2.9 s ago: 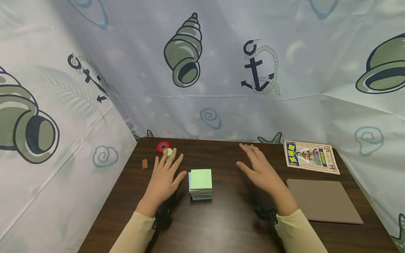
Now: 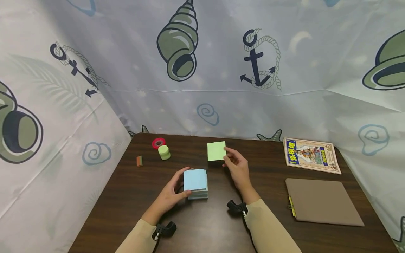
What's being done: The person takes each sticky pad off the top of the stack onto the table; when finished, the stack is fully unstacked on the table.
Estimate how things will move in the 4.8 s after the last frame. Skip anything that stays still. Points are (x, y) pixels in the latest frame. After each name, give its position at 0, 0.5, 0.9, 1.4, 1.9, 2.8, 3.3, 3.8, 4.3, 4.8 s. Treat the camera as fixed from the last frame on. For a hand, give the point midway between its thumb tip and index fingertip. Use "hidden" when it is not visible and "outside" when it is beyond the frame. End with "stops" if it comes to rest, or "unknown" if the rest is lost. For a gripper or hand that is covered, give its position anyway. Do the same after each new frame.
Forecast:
blue sticky pad: (195, 180) (195, 180) (195, 180) (195, 180) (195, 180) (195, 180) (196, 179) (197, 178) (206, 172) (219, 165)
right hand: (219, 153) (217, 149) (212, 152) (211, 153) (215, 152) (203, 171) (198, 177) (199, 176) (208, 168) (223, 161)

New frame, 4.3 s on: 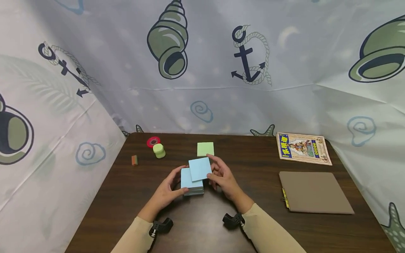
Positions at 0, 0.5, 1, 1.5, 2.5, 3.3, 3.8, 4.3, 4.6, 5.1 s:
blue sticky pad: (200, 169) (213, 162) (231, 148) (229, 152) (222, 151) stops
blue sticky pad: (189, 180) (189, 180) (189, 180) (189, 180) (189, 180) (189, 180) (189, 180) (192, 177) (193, 177) (202, 171)
right hand: (202, 164) (217, 157) (234, 149) (230, 151) (223, 151) (208, 160) (196, 173) (193, 175) (195, 175) (203, 167)

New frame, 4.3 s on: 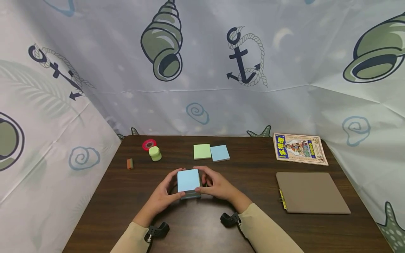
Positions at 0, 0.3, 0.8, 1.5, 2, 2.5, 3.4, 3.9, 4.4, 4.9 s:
blue sticky pad: (188, 180) (189, 180) (199, 173) (230, 155) (245, 149) (242, 152) stops
right hand: (190, 178) (191, 177) (200, 169) (230, 153) (243, 150) (240, 152) (239, 150) (219, 155) (196, 171) (191, 178)

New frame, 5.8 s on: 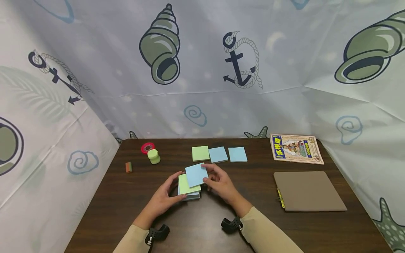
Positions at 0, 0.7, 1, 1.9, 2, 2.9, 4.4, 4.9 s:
blue sticky pad: (197, 175) (222, 160) (235, 154) (257, 152) stops
right hand: (197, 172) (221, 160) (235, 154) (250, 153) (250, 153) (244, 151) (192, 179) (193, 179)

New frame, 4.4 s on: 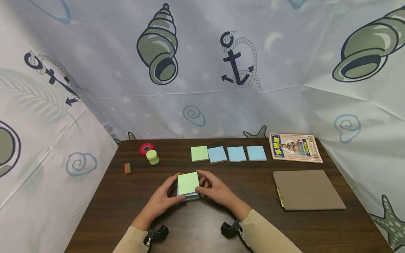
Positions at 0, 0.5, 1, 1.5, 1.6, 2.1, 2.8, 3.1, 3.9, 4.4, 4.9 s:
green sticky pad: (189, 183) (189, 182) (194, 181) (205, 173) (208, 170) stops
right hand: (191, 179) (192, 179) (196, 177) (204, 171) (207, 170) (211, 167) (211, 166) (211, 167) (201, 169) (190, 179) (189, 181)

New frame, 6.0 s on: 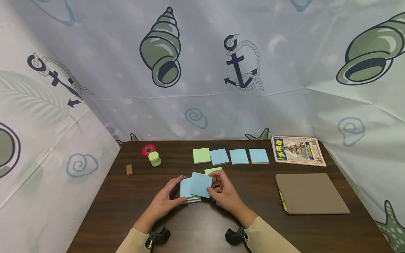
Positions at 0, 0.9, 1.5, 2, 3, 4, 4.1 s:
blue sticky pad: (201, 185) (233, 171) (235, 172) stops
right hand: (202, 182) (233, 165) (228, 171) (227, 172) (205, 179) (195, 184) (196, 184)

